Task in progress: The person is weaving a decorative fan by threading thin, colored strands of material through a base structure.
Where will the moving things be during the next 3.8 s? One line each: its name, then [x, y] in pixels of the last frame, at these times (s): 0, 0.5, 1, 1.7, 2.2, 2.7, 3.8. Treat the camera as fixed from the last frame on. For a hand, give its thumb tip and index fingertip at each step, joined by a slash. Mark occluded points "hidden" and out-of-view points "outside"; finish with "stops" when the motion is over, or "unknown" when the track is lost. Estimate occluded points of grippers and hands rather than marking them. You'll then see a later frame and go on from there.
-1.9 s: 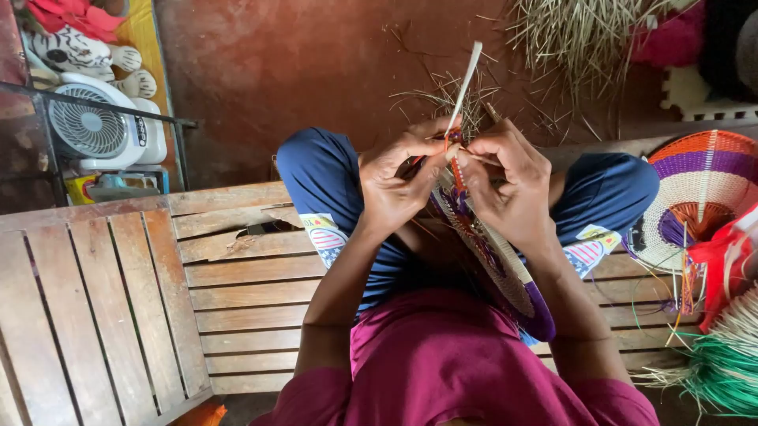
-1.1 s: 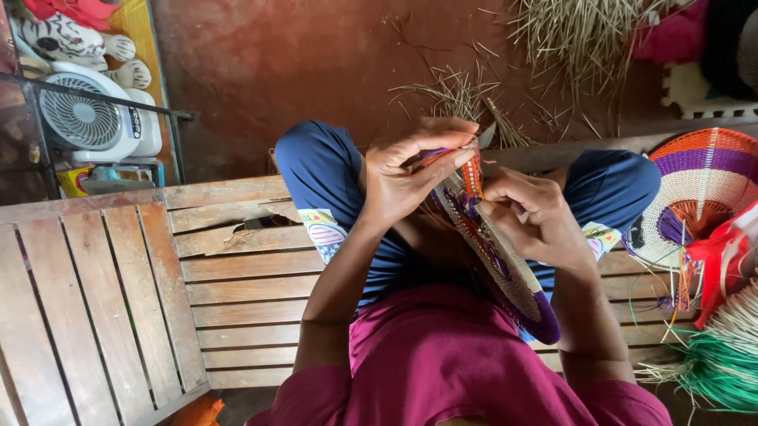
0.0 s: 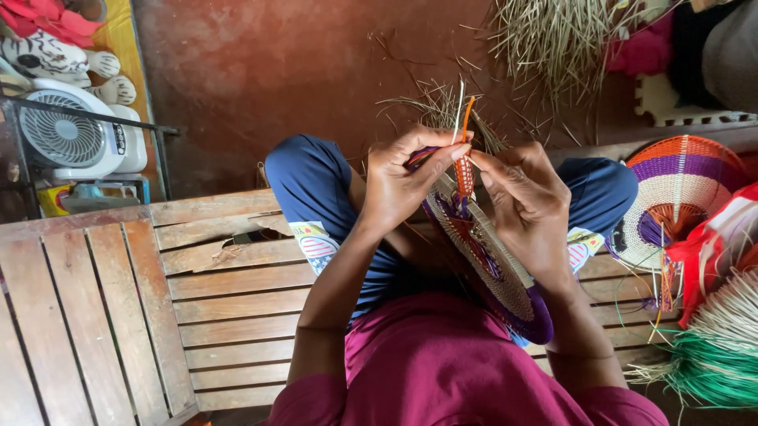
left hand: [467, 152]/[464, 138] [475, 153]/[473, 139] [490, 155]/[490, 141] [493, 151]/[492, 138] [490, 147]/[487, 136] [476, 146]/[478, 135] [454, 150]/[451, 137]
right hand: [486, 172]/[473, 151] [489, 175]/[485, 153] [503, 174]/[498, 154] [503, 174]/[497, 153] [502, 173]/[490, 151] [484, 164]/[488, 162] [465, 156]/[470, 161]

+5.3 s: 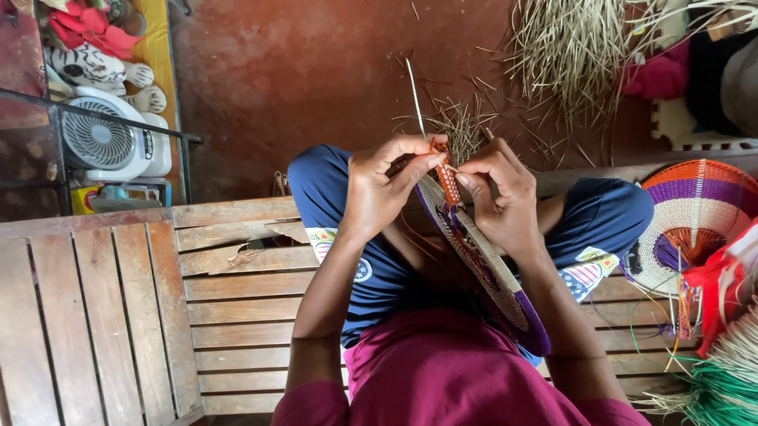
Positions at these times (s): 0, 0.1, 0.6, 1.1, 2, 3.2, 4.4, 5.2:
left hand: [445, 159]/[440, 153] [444, 159]/[439, 153] [447, 154]/[442, 148] [446, 153]/[443, 151] [460, 169]/[454, 170] [463, 168]/[466, 144] [484, 156]/[488, 134] [458, 155]/[466, 130]
right hand: [459, 170]/[460, 173] [466, 164]/[460, 174] [467, 168]/[459, 172] [466, 173]/[460, 175] [467, 195]/[470, 183] [511, 184]/[485, 176] [498, 177]/[487, 167] [474, 168]/[480, 168]

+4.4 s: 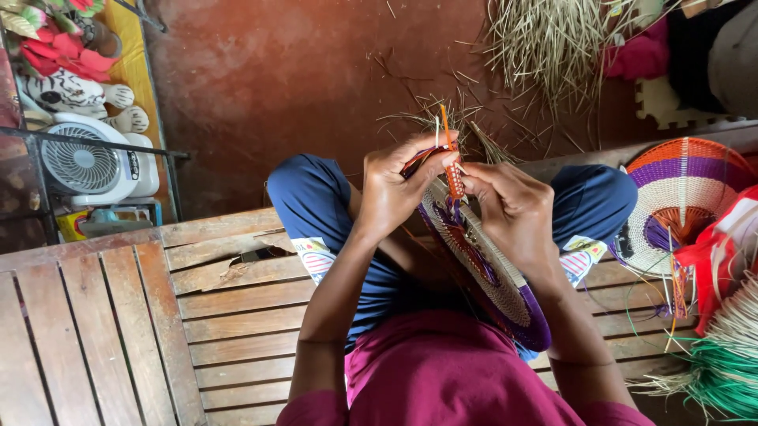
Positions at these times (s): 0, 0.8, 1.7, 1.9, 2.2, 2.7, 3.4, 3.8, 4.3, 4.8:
left hand: [453, 157]/[455, 135] [427, 158]/[432, 132] [424, 158]/[413, 160] [425, 163]/[412, 165] [421, 158]/[412, 162] [436, 162]/[430, 164] [447, 173]/[439, 174] [459, 178]/[449, 178] [462, 173]/[428, 168] [472, 163]/[464, 134]
right hand: [470, 177]/[457, 167] [446, 169]/[452, 168] [433, 169]/[437, 171] [434, 166]/[437, 169] [433, 167]/[436, 172] [456, 175]/[458, 177] [438, 191]/[455, 183] [457, 189]/[462, 200] [475, 198]/[480, 202] [476, 167]/[467, 148]

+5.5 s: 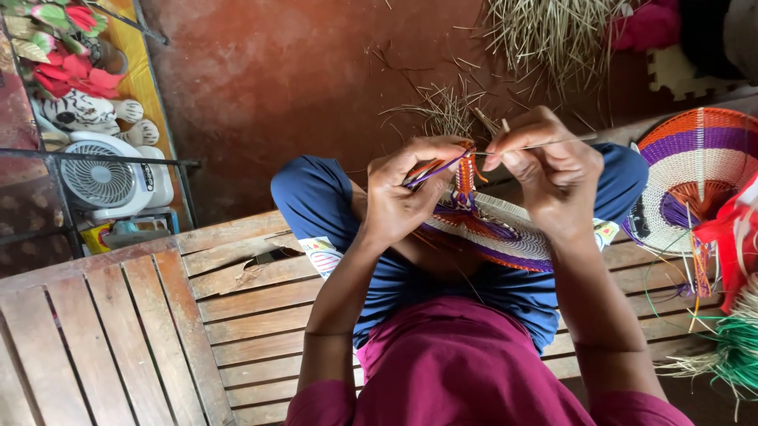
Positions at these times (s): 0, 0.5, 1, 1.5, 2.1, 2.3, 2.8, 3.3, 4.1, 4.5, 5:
left hand: [459, 166]/[464, 148] [441, 148]/[440, 138] [442, 149]/[442, 136] [438, 152]/[434, 144] [430, 157]/[424, 151] [403, 149]/[391, 135] [427, 151]/[413, 182] [418, 155]/[414, 164] [407, 154]/[410, 160] [404, 146]/[409, 157] [390, 132]/[393, 122]
right hand: [499, 148]/[492, 156] [470, 164]/[473, 127] [465, 157]/[457, 147] [453, 154]/[450, 152] [442, 154]/[448, 159] [442, 154]/[446, 152] [438, 166]/[420, 163] [420, 167]/[414, 147] [425, 162]/[409, 163] [425, 163]/[408, 167] [420, 161]/[420, 149]

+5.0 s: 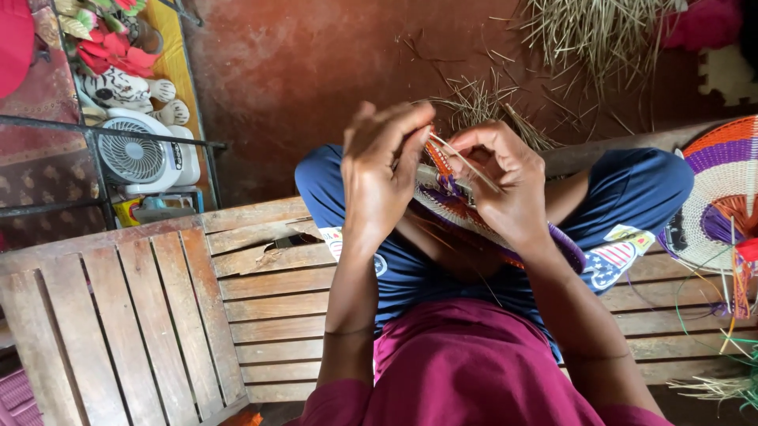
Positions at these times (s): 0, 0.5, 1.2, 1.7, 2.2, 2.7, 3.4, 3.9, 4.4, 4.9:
left hand: [425, 127]/[430, 116] [447, 134]/[454, 117] [444, 137]/[456, 124] [457, 155]/[459, 166] [472, 165]/[464, 165] [434, 152]/[425, 153] [431, 143]/[424, 140] [432, 145]/[428, 140] [445, 140]/[441, 137] [449, 130]/[446, 130]
right hand: [453, 158]/[455, 146] [474, 142]/[471, 137] [470, 148]/[469, 145] [463, 164]/[458, 159] [465, 169]/[452, 159] [458, 163]/[450, 156] [471, 142]/[452, 154] [475, 149]/[460, 154] [479, 152]/[464, 155] [478, 155]/[466, 156]

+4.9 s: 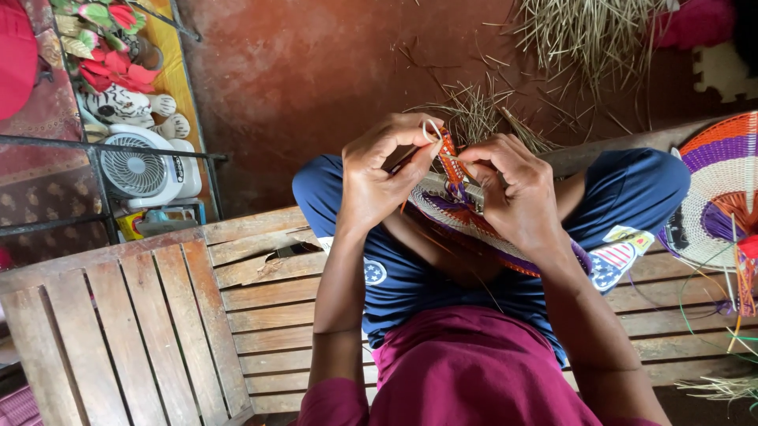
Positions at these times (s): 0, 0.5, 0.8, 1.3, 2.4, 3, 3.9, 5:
left hand: [440, 139]/[437, 139] [443, 143]/[441, 141] [454, 152]/[447, 142] [447, 146]/[444, 147] [462, 148]/[452, 140] [470, 135]/[464, 131] [474, 134]/[471, 131] [485, 160]/[476, 163]
right hand: [471, 162]/[459, 163] [474, 162]/[463, 162] [482, 162]/[469, 155] [487, 167]/[483, 147] [511, 165]/[488, 151] [487, 159]/[482, 149] [485, 151]/[488, 151] [482, 158]/[480, 159]

